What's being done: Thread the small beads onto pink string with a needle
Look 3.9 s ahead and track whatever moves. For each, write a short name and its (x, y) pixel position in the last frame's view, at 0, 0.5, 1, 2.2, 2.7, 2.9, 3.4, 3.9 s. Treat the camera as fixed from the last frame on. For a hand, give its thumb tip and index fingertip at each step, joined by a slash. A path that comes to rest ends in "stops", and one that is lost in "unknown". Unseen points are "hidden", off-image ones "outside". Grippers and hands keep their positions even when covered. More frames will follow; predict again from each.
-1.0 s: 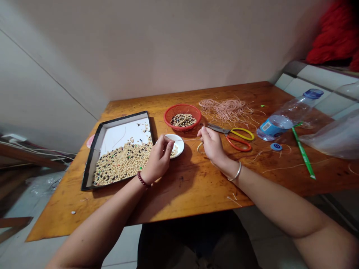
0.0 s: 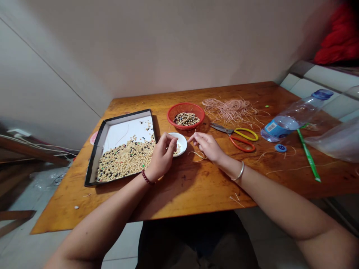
thin beading needle: hidden hidden hidden hidden hidden hidden (182, 144) (188, 138)
left hand: (177, 139)/(175, 145) (184, 145)/(184, 145) (188, 153)/(187, 153) (184, 146)/(175, 144) (184, 146)/(175, 144) (183, 146)/(176, 142) (179, 146)/(183, 140) (180, 143)/(180, 143)
right hand: (193, 132)/(188, 142) (190, 137)/(186, 145) (189, 142)/(178, 142) (186, 143)/(186, 144) (186, 143)/(186, 146) (185, 144)/(185, 147) (189, 139)/(189, 143) (199, 131)/(199, 135)

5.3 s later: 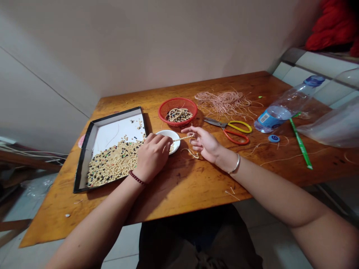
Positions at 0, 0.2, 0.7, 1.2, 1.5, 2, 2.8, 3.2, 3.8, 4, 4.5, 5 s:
thin beading needle: (181, 139) (181, 140) (179, 139) (179, 136) (177, 134) (175, 136) (172, 135) (171, 137) (168, 137) stops
left hand: (171, 143)/(171, 144) (172, 144)/(172, 145) (169, 144)/(170, 145) (171, 141)/(170, 142) (169, 137)/(168, 138) (167, 138)/(163, 141) (165, 135)/(161, 139) (166, 137)/(162, 140) (160, 132)/(158, 137) stops
right hand: (191, 127)/(183, 132) (190, 129)/(183, 133) (191, 129)/(185, 132) (193, 126)/(189, 131) (191, 128)/(187, 133) (189, 128)/(186, 135) (192, 126)/(189, 127) (183, 140)/(185, 133) (182, 137)/(180, 140) (183, 133)/(182, 140) (183, 134)/(184, 142) (188, 128)/(178, 137)

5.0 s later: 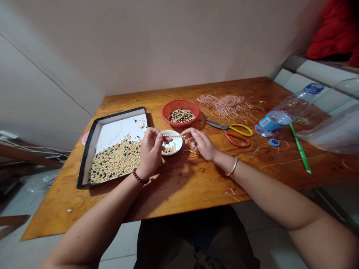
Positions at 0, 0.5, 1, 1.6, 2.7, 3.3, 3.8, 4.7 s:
left hand: (164, 132)/(161, 136) (164, 133)/(161, 137) (167, 134)/(164, 138) stops
right hand: (191, 129)/(181, 137) (186, 134)/(186, 145) (185, 134)/(181, 142) (186, 134)/(185, 145) (184, 135)/(183, 144) (188, 135)/(188, 142) (190, 134)/(184, 140) (188, 135)/(186, 144)

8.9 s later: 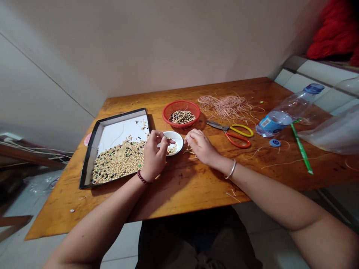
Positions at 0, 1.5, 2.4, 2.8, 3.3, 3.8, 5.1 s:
left hand: (167, 136)/(165, 140) (168, 135)/(165, 137) (172, 138)/(167, 136) (175, 141)/(173, 140) (174, 140)/(171, 139) (176, 143)/(175, 142) (175, 142)/(172, 142)
right hand: (187, 136)/(186, 145) (184, 140)/(184, 145) (182, 142)/(182, 146) (185, 138)/(182, 144) (181, 142)/(181, 147) stops

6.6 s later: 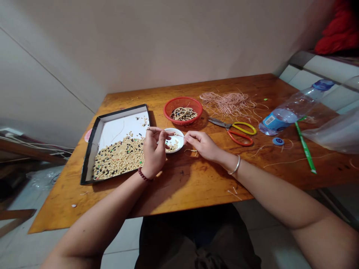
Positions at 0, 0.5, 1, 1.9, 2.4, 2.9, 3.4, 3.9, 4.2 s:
thin beading needle: (160, 131) (166, 134) hidden hidden hidden hidden hidden hidden hidden
left hand: (165, 132)/(163, 133) (171, 135)/(168, 136) (182, 140)/(179, 139) (181, 139)/(179, 139) (184, 142)/(184, 142) (181, 140)/(182, 139) (175, 140)/(175, 140) (174, 138)/(176, 140) (174, 136)/(177, 138)
right hand: (184, 136)/(185, 145) (185, 136)/(181, 145) (184, 137)/(185, 147) (185, 136)/(187, 146) (185, 136)/(187, 146) (185, 134)/(187, 144) (190, 128)/(189, 134) stops

